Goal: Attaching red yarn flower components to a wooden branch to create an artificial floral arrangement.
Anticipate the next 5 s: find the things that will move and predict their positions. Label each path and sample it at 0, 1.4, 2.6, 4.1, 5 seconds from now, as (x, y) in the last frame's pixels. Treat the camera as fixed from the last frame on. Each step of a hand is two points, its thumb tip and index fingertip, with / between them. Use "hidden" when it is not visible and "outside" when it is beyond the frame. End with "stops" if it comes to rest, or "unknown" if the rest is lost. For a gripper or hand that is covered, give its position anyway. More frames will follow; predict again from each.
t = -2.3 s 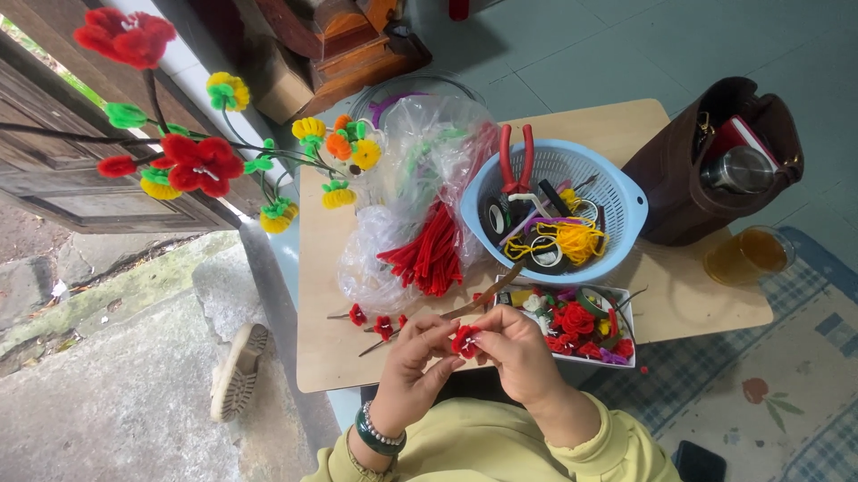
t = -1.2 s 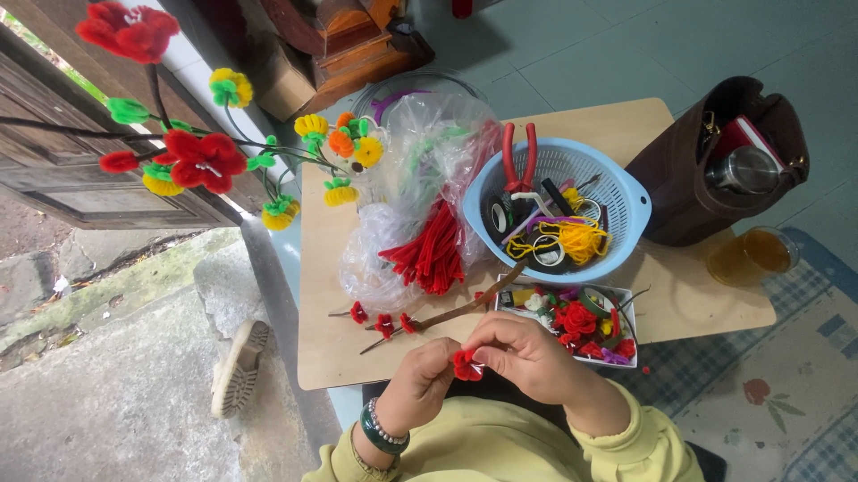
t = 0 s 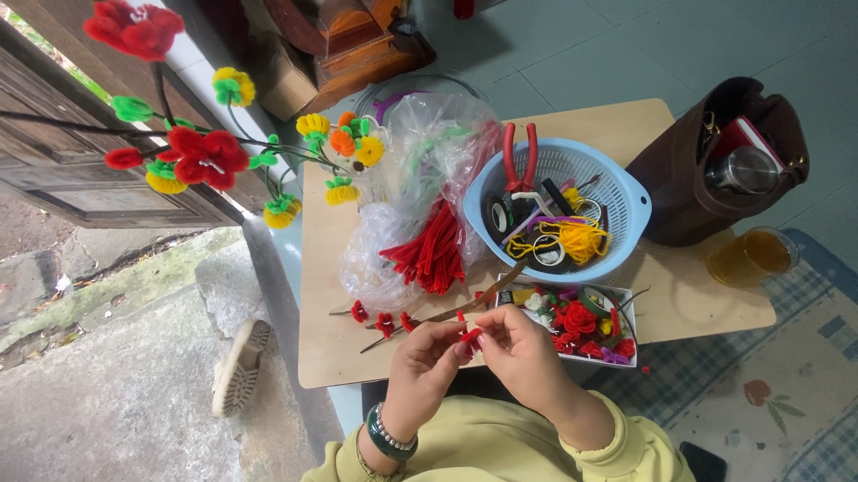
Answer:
red pipe-cleaner flower: (469, 339) (460, 330) (455, 337) (452, 343) (471, 371)
left hand: (464, 344)/(468, 332) (441, 342)/(450, 310) (456, 347)/(466, 336) (451, 353)/(457, 348) (462, 371)/(479, 366)
right hand: (480, 337)/(476, 323) (471, 331)/(463, 323) (453, 367)/(451, 313) (439, 375)/(446, 320) (466, 399)/(454, 354)

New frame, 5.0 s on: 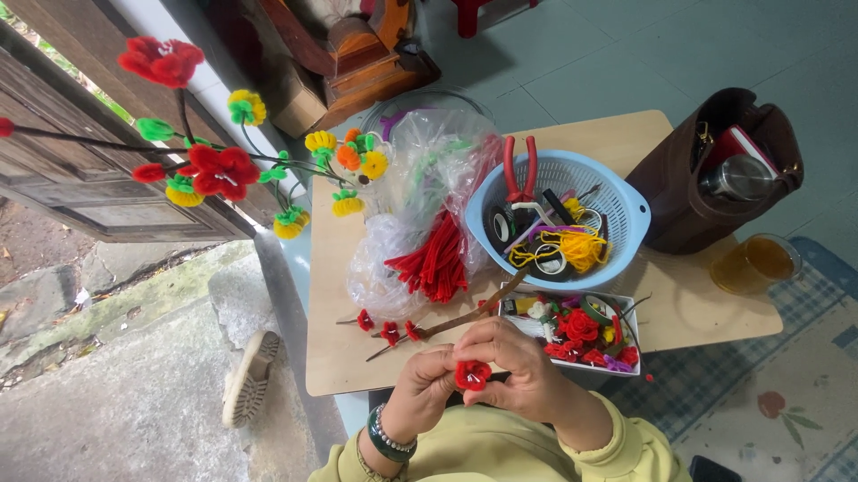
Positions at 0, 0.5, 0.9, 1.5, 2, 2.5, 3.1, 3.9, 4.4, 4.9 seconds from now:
red pipe-cleaner flower: (472, 375) (469, 372) (471, 368) (463, 367) (455, 356) (454, 362) (457, 358) (460, 354) (462, 352) (459, 360)
left hand: (464, 375)/(481, 371) (459, 374)/(470, 387) (457, 371)/(471, 379) (455, 369)/(474, 369) (448, 356)/(463, 354) (447, 357)/(462, 363) (450, 358)/(463, 362) (455, 361)/(453, 356) stops
right hand: (466, 401)/(455, 357) (471, 403)/(452, 352) (460, 382)/(456, 358) (481, 347)/(470, 347) (469, 359)/(473, 362) (464, 371)/(449, 343) (478, 350)/(466, 343) (474, 356)/(474, 355) (473, 359)/(478, 361) (466, 351)/(459, 351)

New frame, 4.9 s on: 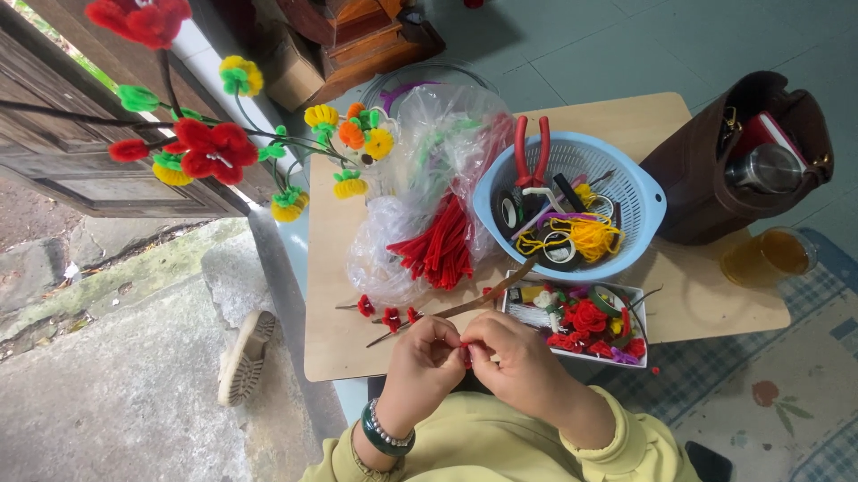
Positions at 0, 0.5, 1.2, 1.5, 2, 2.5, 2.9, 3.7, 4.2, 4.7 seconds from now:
red pipe-cleaner flower: (465, 352) (459, 332) (457, 330) (463, 331) (464, 329) (439, 317) (445, 319) (454, 348) (460, 349) (451, 343)
left hand: (462, 353)/(457, 349) (455, 336)/(441, 342) (451, 327)/(451, 326) (454, 335)/(466, 326) (467, 344)/(471, 320) (450, 325)/(449, 325) (452, 341)/(455, 323) (458, 353)/(458, 348) (463, 354)/(459, 349) (462, 355)/(453, 355)
right hand: (473, 343)/(467, 344) (474, 334)/(469, 329) (468, 339)/(465, 320) (472, 329)/(469, 324) (469, 323)/(472, 320) (452, 345)/(446, 325) (449, 344)/(452, 350) (452, 360)/(453, 360) (481, 350)/(475, 340) (487, 337)/(481, 334)

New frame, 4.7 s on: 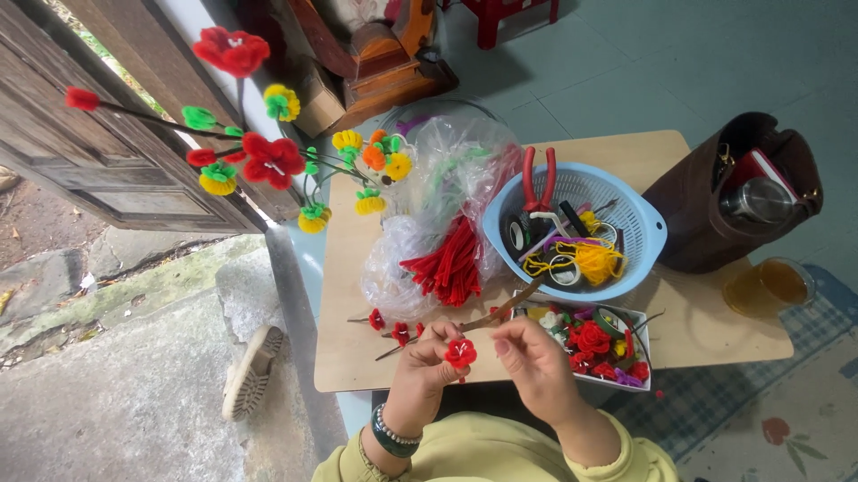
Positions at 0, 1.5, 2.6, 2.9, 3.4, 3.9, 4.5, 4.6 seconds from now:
red pipe-cleaner flower: (460, 353) (367, 348) (419, 367) (442, 370) (425, 368) (412, 428) (453, 430) (454, 435)
long brown branch-like strip: (500, 313) (473, 313) (510, 322) (525, 333) (523, 339) (542, 354) (535, 360) (539, 360)
left hand: (470, 365)/(461, 365) (379, 355)/(384, 340) (431, 375)/(436, 362) (450, 380)/(456, 373) (436, 375)/(439, 372) (419, 428)/(425, 428) (455, 435)/(461, 434) (455, 439)/(460, 437)
right hand: (495, 347)/(489, 345) (492, 318)/(482, 304) (453, 361)/(451, 356) (462, 386)/(456, 364) (450, 384)/(456, 379) (468, 416)/(476, 421) (466, 425)/(468, 426) (463, 428)/(471, 428)

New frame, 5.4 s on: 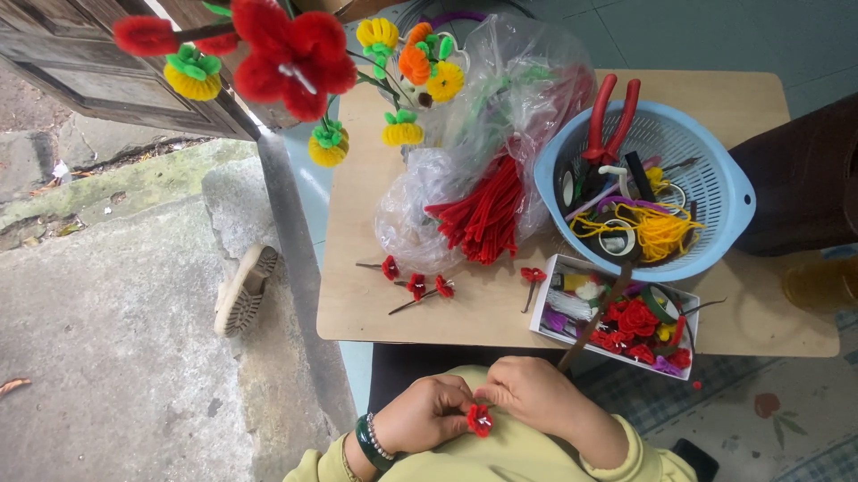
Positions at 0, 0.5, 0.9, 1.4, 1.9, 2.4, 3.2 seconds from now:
red pipe-cleaner flower: (479, 420) (485, 415) (484, 416) (473, 402) (472, 374) (460, 306) (495, 310)
long brown branch-like strip: (585, 336) (588, 339) (581, 344) (572, 334) (626, 295) (615, 312) (609, 315)
left hand: (479, 424)/(482, 419) (481, 415)/(486, 416) (481, 414)/(487, 413) (475, 406)/(480, 399) (472, 383)/(477, 372) (465, 321)/(473, 314) (490, 332)/(482, 312)
right hand: (475, 389)/(500, 390) (496, 405)/(490, 373) (498, 395)/(517, 391) (478, 371)/(472, 375) (490, 361)/(504, 368) (502, 333)/(503, 339) (494, 322)/(503, 307)

